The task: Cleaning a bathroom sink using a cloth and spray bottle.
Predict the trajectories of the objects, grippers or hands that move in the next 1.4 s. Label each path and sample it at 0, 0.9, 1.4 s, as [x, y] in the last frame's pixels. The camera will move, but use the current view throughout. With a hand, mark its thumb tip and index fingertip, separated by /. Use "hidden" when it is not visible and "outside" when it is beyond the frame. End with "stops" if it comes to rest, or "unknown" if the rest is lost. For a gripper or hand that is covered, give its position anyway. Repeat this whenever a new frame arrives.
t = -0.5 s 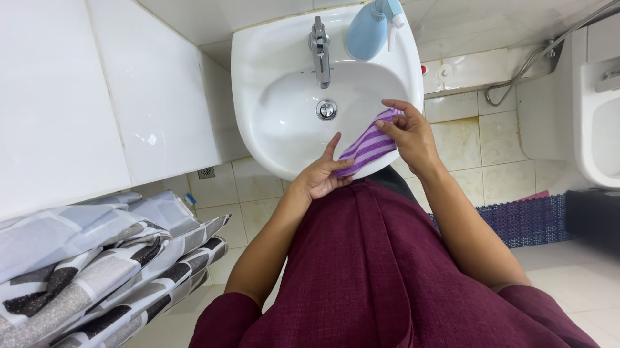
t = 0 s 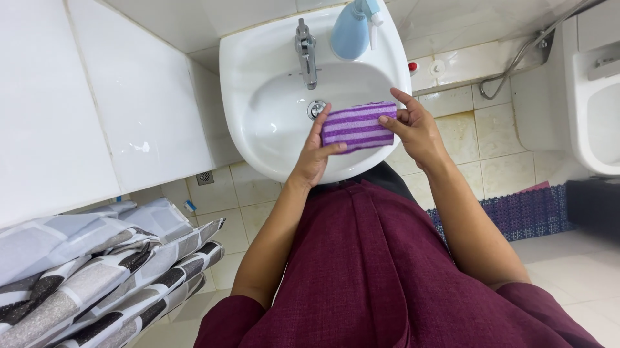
purple striped cloth: [357, 128] [363, 115] [341, 112]
left hand: [345, 147]/[327, 104] [332, 96]/[345, 88] [312, 106]/[324, 98]
right hand: [382, 119]/[392, 94] [386, 104]/[387, 89] [367, 95]/[364, 86]

